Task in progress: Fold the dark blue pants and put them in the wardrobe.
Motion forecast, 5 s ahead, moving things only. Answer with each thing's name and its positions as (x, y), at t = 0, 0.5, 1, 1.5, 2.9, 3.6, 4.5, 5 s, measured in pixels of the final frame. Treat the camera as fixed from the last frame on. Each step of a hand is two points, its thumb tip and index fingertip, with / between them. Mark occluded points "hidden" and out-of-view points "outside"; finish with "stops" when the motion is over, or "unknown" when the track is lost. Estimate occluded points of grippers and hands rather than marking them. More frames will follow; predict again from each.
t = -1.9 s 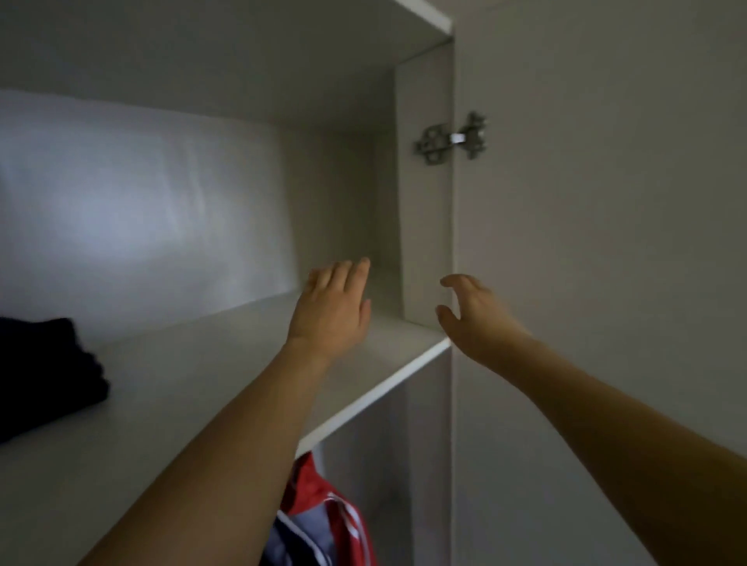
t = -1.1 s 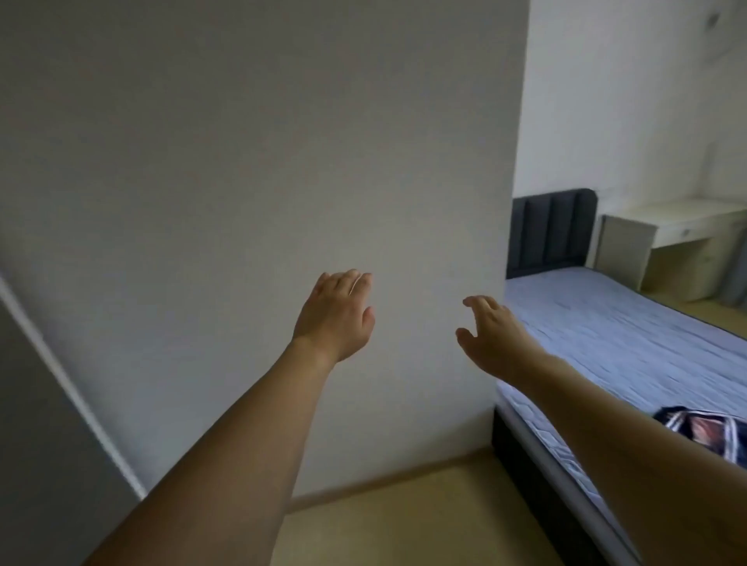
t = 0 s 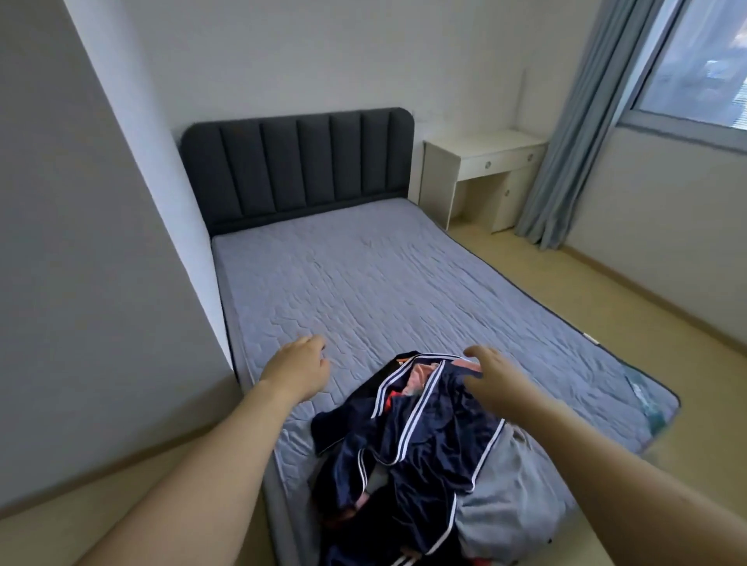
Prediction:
dark blue pants with white side stripes: (434, 455) (471, 413) (469, 437) (478, 422) (682, 235) (537, 214) (541, 308) (507, 367)
left hand: (322, 352)/(322, 342) (449, 361)/(446, 362) (449, 368)/(438, 365) (478, 348)/(474, 340) outside (625, 117)/(610, 113) (635, 302)/(636, 301) (608, 376)/(608, 386)
right hand: (465, 375)/(464, 350) (529, 356)/(520, 355) (486, 388)/(487, 369) (515, 351)/(511, 348) outside (584, 98)/(583, 97) (592, 258)/(592, 259) unknown

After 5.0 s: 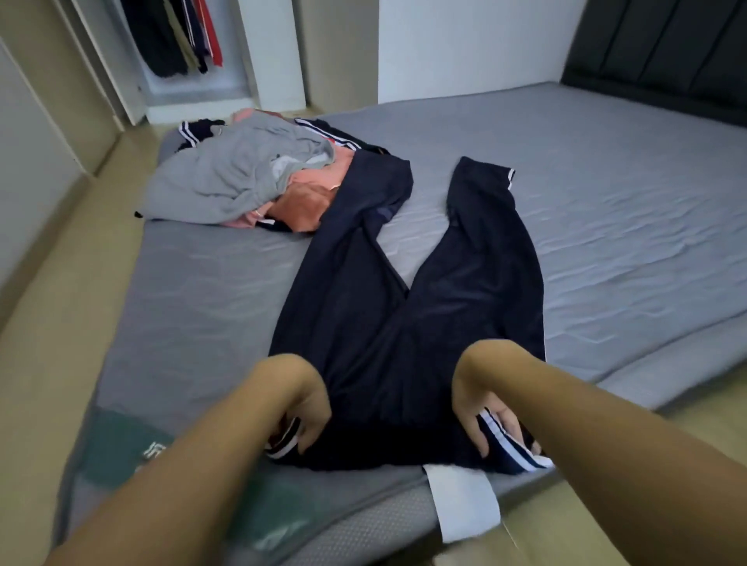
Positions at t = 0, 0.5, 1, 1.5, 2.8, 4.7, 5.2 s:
dark blue pants with white side stripes: (405, 321) (422, 343) (429, 345) (404, 362) (427, 267) (451, 326) (458, 299)
left hand: (299, 451)/(280, 450) (284, 424)/(267, 450) (421, 510)/(403, 417) (448, 476)/(422, 450) (477, 266)/(465, 250) unknown

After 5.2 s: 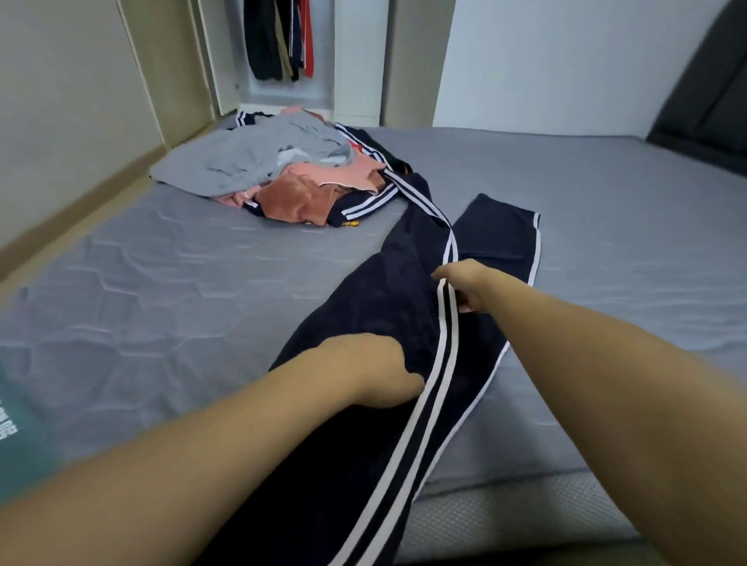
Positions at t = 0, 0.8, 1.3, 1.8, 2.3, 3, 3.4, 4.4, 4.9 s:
dark blue pants with white side stripes: (385, 321) (442, 280) (467, 258) (462, 288) (464, 290) (432, 321) (398, 373) (336, 377) (347, 357)
left hand: (425, 376)/(390, 384) (483, 341)/(467, 335) (541, 287)/(519, 290) (462, 225)/(447, 233) (454, 229)/(448, 234) (369, 298)/(343, 308) (359, 356)/(348, 375) (145, 398)/(126, 408) (154, 355)/(200, 335)
right hand: (433, 275)/(439, 277) (511, 226)/(514, 228) (530, 218)/(537, 223) (537, 207)/(529, 206) (529, 219)/(542, 225) (506, 299)/(525, 285) (469, 359)/(491, 313) (358, 396)/(361, 360) (365, 388)/(363, 366)

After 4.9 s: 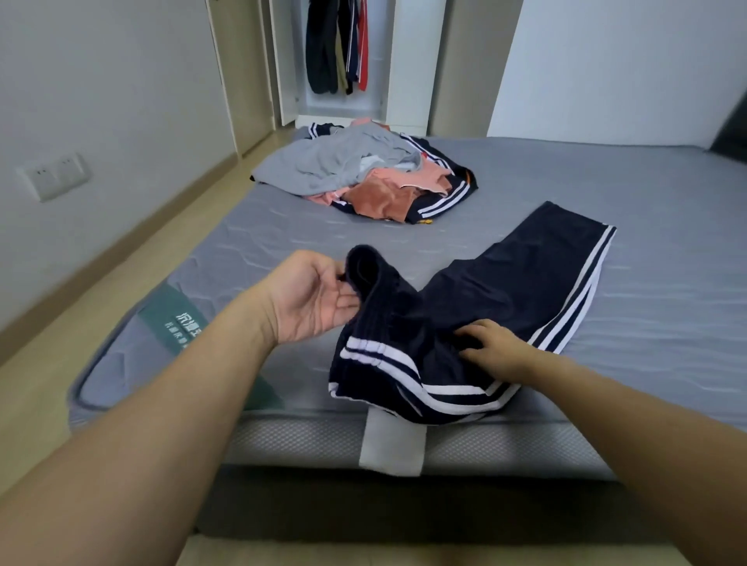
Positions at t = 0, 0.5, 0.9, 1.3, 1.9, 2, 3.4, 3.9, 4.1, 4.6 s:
dark blue pants with white side stripes: (461, 315) (517, 287) (539, 286) (522, 290) (525, 295) (525, 295) (523, 290) (543, 266) (549, 263) (536, 279)
left hand: (345, 295)/(382, 281) (486, 230)/(488, 235) (519, 242)/(531, 250) (507, 239)/(509, 250) (495, 279)/(517, 272) (507, 283)/(511, 273) (504, 274)/(497, 280) (556, 188)/(545, 195) (563, 187)/(548, 190) (543, 210)/(525, 217)
right hand: (460, 350)/(454, 334) (540, 285)/(522, 297) (568, 251)/(540, 277) (540, 292)/(519, 263) (543, 306)/(534, 300) (546, 303)/(542, 297) (549, 276)/(543, 268) (600, 213)/(597, 210) (606, 205)/(603, 208) (597, 225)/(609, 227)

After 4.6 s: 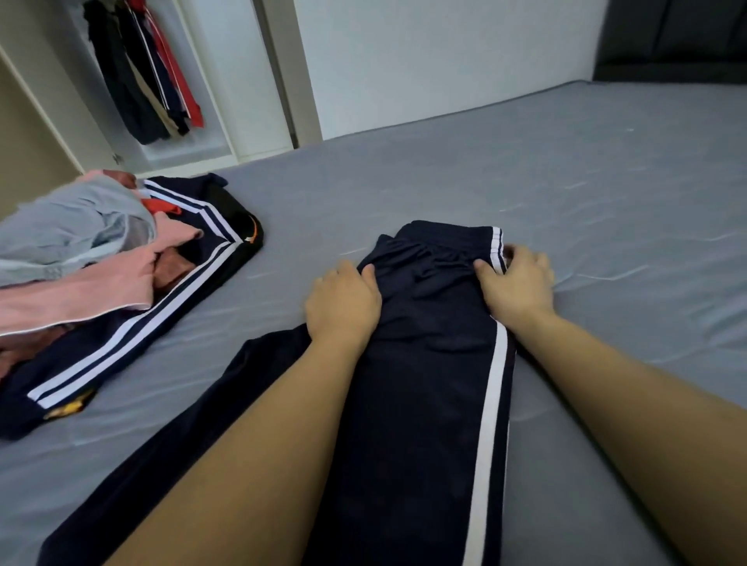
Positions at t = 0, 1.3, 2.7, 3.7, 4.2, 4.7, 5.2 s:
dark blue pants with white side stripes: (403, 408) (361, 438) outside outside outside (337, 565) outside
left hand: (368, 263)/(347, 281) (334, 334)/(278, 365) unknown
right hand: (477, 260)/(503, 251) (444, 280)/(462, 281) unknown

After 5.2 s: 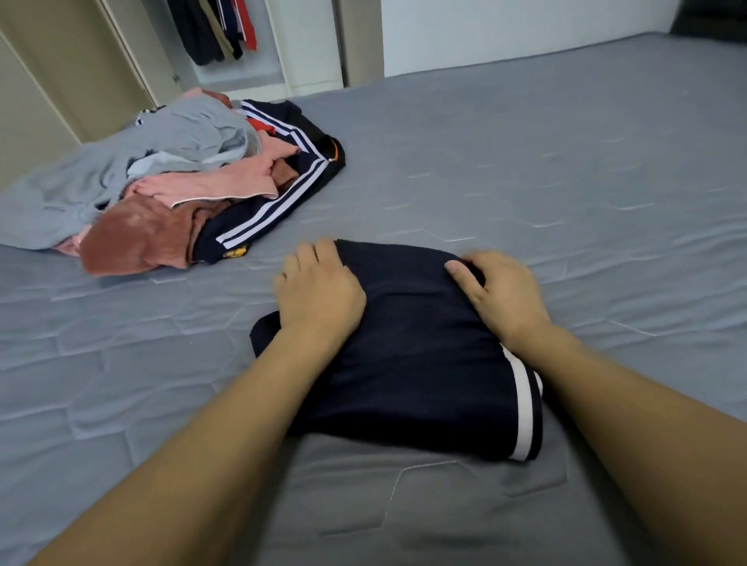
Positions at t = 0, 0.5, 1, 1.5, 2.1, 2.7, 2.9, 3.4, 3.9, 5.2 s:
dark blue pants with white side stripes: (403, 350) (392, 356) (379, 388) (363, 361) hidden hidden hidden hidden outside outside
left hand: (341, 264)/(324, 257) (384, 465)/(430, 431) outside (260, 309)/(263, 316) unknown
right hand: (451, 260)/(459, 274) (478, 287)/(482, 296) (477, 308)/(475, 311) (370, 253)/(384, 271) unknown

